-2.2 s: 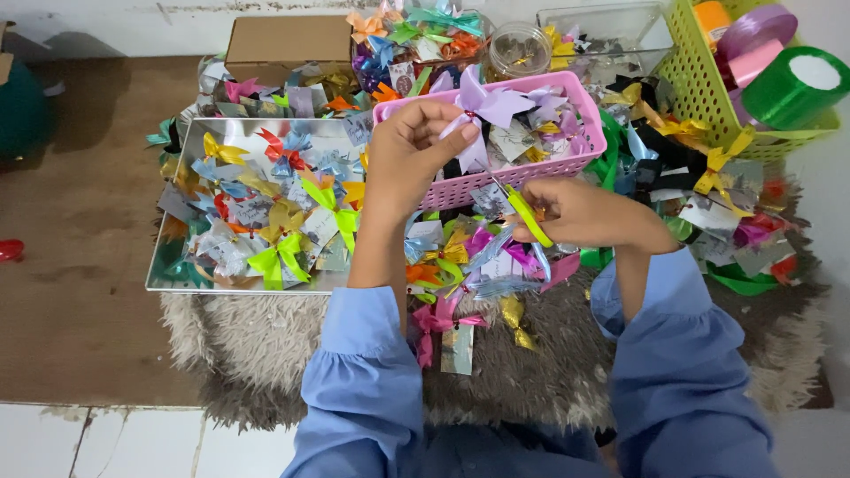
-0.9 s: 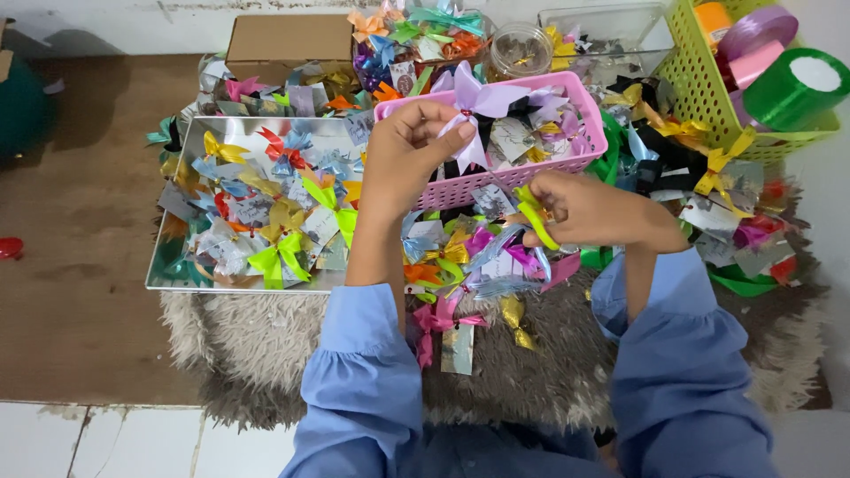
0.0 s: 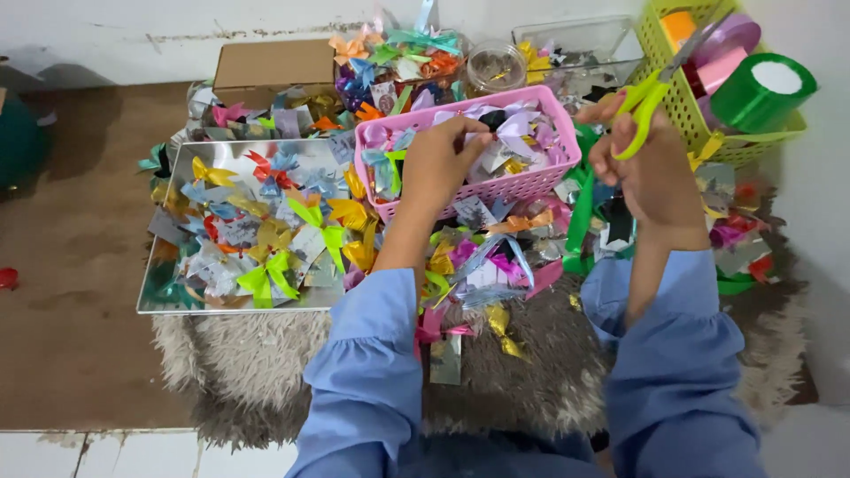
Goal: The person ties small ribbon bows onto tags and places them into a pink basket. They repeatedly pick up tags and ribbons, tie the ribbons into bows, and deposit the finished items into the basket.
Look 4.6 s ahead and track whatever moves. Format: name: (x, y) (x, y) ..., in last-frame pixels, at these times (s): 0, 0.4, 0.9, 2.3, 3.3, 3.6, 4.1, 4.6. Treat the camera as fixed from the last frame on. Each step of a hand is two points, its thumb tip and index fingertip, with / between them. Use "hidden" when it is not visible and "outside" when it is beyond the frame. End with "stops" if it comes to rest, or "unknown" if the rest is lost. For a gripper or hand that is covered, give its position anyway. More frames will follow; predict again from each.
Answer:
yellow-green scissors: (653, 90) (665, 83) (636, 111) (582, 182) stops
gold ribbon bow with tag: hidden hidden hidden (473, 180) (506, 134) (490, 158) (445, 218) (437, 222)
bunch of neon green and mixed bows: (287, 250) (287, 250) (287, 250) (467, 302) (482, 309) stops
left hand: (488, 136)/(487, 136) (516, 161)/(507, 165) (344, 147)/(338, 156) (438, 239)/(449, 187) (481, 267)/(457, 241) (477, 260)/(456, 223) (457, 245)/(431, 213) (432, 225)/(424, 204)
right hand: (621, 108)/(607, 118) (636, 97)/(628, 112) (611, 127)/(657, 157) (590, 180)/(584, 180) (520, 154)/(518, 136) (492, 222)/(504, 160) (472, 221)/(470, 201) (455, 231)/(448, 212)

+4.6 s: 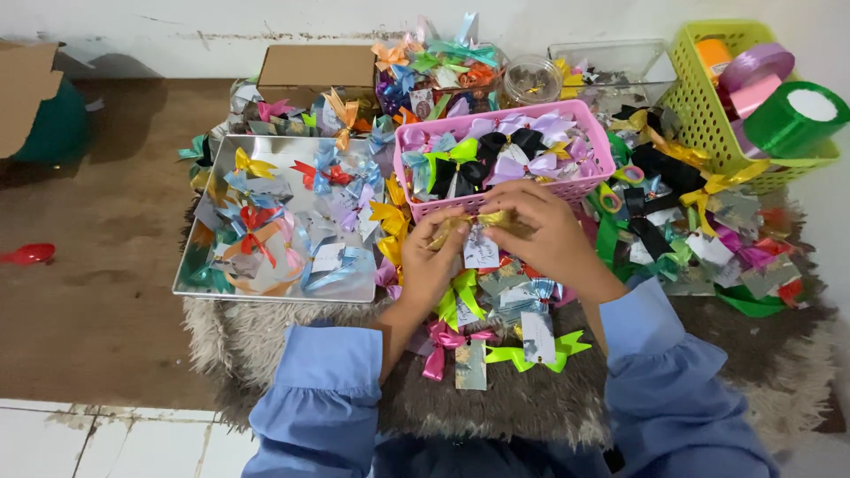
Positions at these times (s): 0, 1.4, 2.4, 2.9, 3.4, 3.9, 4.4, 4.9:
gold ribbon bow with tag: (473, 223) (573, 145) stops
sheer gold ribbon: hidden (488, 207) (481, 212) (480, 217) (479, 225) (473, 225) (462, 232) (465, 230)
small white paper tag: hidden (482, 234) (485, 240) (483, 247) (481, 253) (478, 255) hidden hidden
left hand: (464, 228)/(457, 207) (458, 227)/(453, 206) (480, 230)/(460, 197) (487, 243)/(465, 196) (470, 224)/(463, 204) (472, 232)/(460, 207) stops
right hand: (490, 233)/(484, 213) (515, 205)/(522, 185) (495, 227)/(500, 189) (495, 220)/(488, 201) (494, 229)/(490, 212) (486, 227)/(485, 210) (485, 231)/(489, 226) (482, 223)/(486, 219)

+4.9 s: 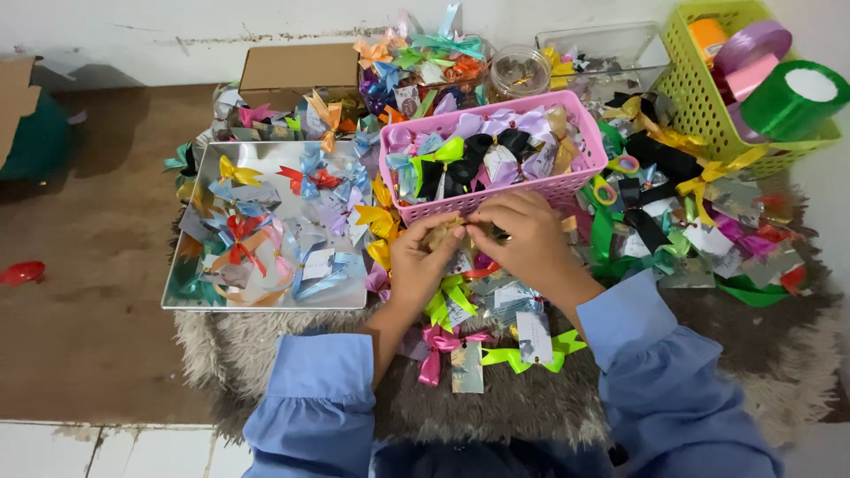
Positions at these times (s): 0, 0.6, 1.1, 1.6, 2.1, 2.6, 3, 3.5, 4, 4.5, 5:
sheer gold ribbon: (454, 232) (462, 247) (464, 225) (467, 212) (463, 224) (459, 220) (465, 216) (476, 218) (488, 241) (474, 238) (483, 220)
left hand: (467, 233)/(458, 215) (464, 236)/(458, 224) (467, 234)/(458, 210) (464, 231)/(454, 207) (464, 229)/(460, 218) (470, 222)/(468, 226) (463, 229)/(462, 227) (473, 245)/(474, 243) (436, 217)/(447, 229) (466, 235)/(462, 236) (459, 236)/(462, 240)
right hand: (471, 224)/(475, 221) (481, 239)/(467, 243) (474, 236)/(468, 217) (481, 221)/(477, 205) (480, 226)/(474, 213) (482, 220)/(479, 207) (487, 219)/(480, 216) (494, 214)/(493, 202) (491, 235)/(483, 231) (477, 231)/(477, 231) (496, 203)/(499, 215)

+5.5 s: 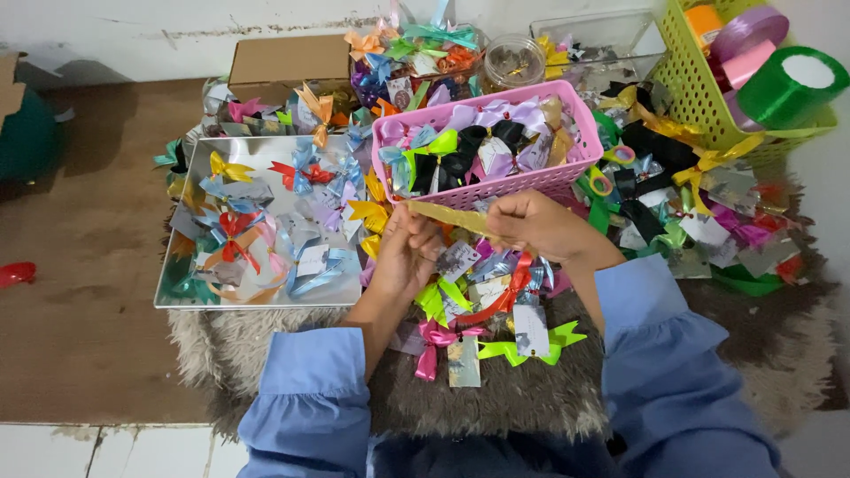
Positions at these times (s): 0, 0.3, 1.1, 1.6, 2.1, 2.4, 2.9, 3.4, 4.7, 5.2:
sheer gold ribbon: (454, 218) (463, 195) (494, 230) (725, 89) hidden hidden hidden hidden hidden hidden
bunch of yellow, red and blue bows: (232, 215) (232, 215) (232, 215) (232, 215) (215, 217) (241, 204) (279, 165) (484, 233) (488, 272) (487, 290)
left hand: (402, 205)/(413, 215) (394, 201)/(405, 216) (487, 297)/(493, 286) (448, 228)/(461, 234) (293, 174)/(240, 155) (292, 202)/(256, 177) (295, 182)/(276, 155) (499, 264)/(482, 215) (486, 272)/(483, 236) (478, 250)/(470, 229)
right hand: (486, 222)/(498, 239) (531, 181)/(529, 207) (544, 156)/(523, 150) (741, 121)/(750, 99) (672, 127)/(729, 90) (517, 248)/(523, 216) (501, 249)/(496, 225) (512, 265)/(515, 219) (514, 256)/(494, 250) (508, 245)/(506, 209)

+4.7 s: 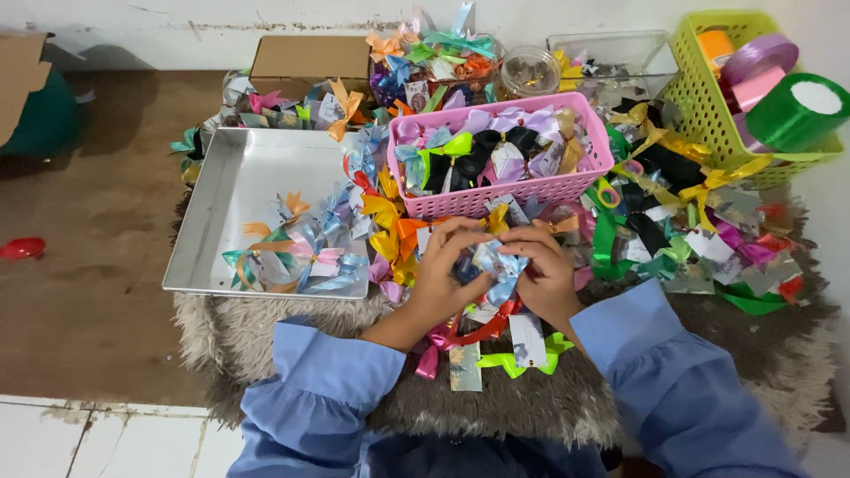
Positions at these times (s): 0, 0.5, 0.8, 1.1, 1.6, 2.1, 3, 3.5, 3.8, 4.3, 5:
light blue bow with tag: hidden (499, 250) (490, 227) (496, 241) (482, 250) (482, 254) (486, 255) (486, 254) (483, 252) (554, 200) hidden
light blue satin bow with tag: hidden hidden hidden hidden hidden hidden hidden hidden hidden (339, 274) (332, 212)
left hand: (489, 270)/(488, 233) (482, 249)/(475, 228) (470, 241)/(460, 225) (487, 257)/(475, 229) (473, 252)/(468, 235) (488, 261)/(472, 240) (480, 258)/(478, 236) (480, 261)/(478, 240) (478, 259)/(476, 239) (482, 254)/(475, 224) (343, 227)/(330, 195)
right hand: (517, 256)/(498, 249) (512, 246)/(512, 210) (514, 253)/(516, 225) (500, 249)/(504, 227) (498, 249)/(491, 230) (497, 255)/(493, 238) (503, 245)/(498, 241) (507, 246)/(501, 243) (497, 252)/(494, 245) (565, 206)/(580, 197) (636, 168)/(633, 163)

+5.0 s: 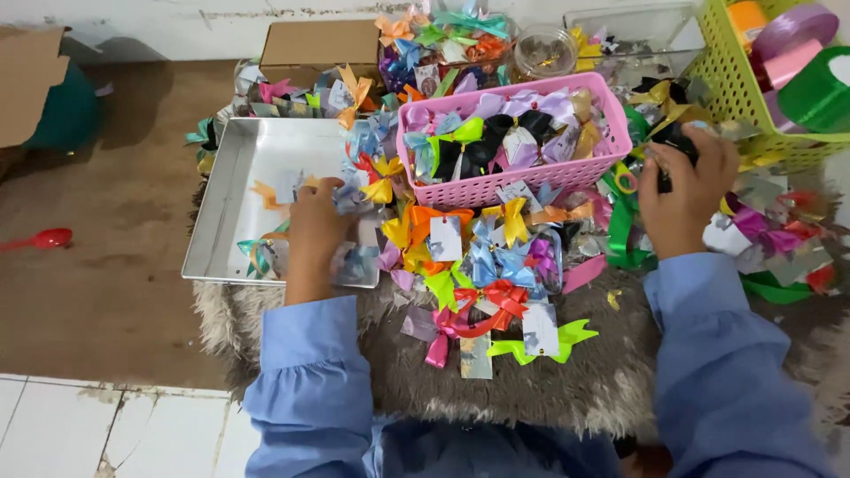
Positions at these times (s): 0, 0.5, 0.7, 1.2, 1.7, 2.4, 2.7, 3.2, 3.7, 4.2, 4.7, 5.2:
light blue satin bow with tag: (343, 202) (338, 154) (349, 148) (359, 152) (434, 135) (480, 139) (496, 140) (493, 147) stops
light blue bow with printed tag: hidden hidden hidden hidden hidden hidden hidden (502, 248) (521, 222) (521, 214) (524, 219) (555, 194)
left hand: (353, 217)/(340, 184) (304, 159)/(324, 140) (310, 156)/(337, 141) (362, 170)/(343, 151) (418, 144)/(434, 101) (475, 157)/(489, 144) (471, 151)/(491, 142) (487, 259)/(502, 238) (505, 235)/(508, 202) (507, 220)/(504, 190) (509, 233)/(506, 198) (514, 247)/(517, 206)
right hand: (656, 154)/(653, 149) (640, 164)/(636, 161) (639, 163)/(632, 161) (639, 164)/(632, 162) (631, 171)/(626, 165) (624, 177)/(617, 173) (614, 181)/(608, 182) (512, 282)/(518, 243) (552, 209)/(549, 205) (542, 223)/(550, 197) (532, 239)/(558, 184) (560, 208)/(590, 184)

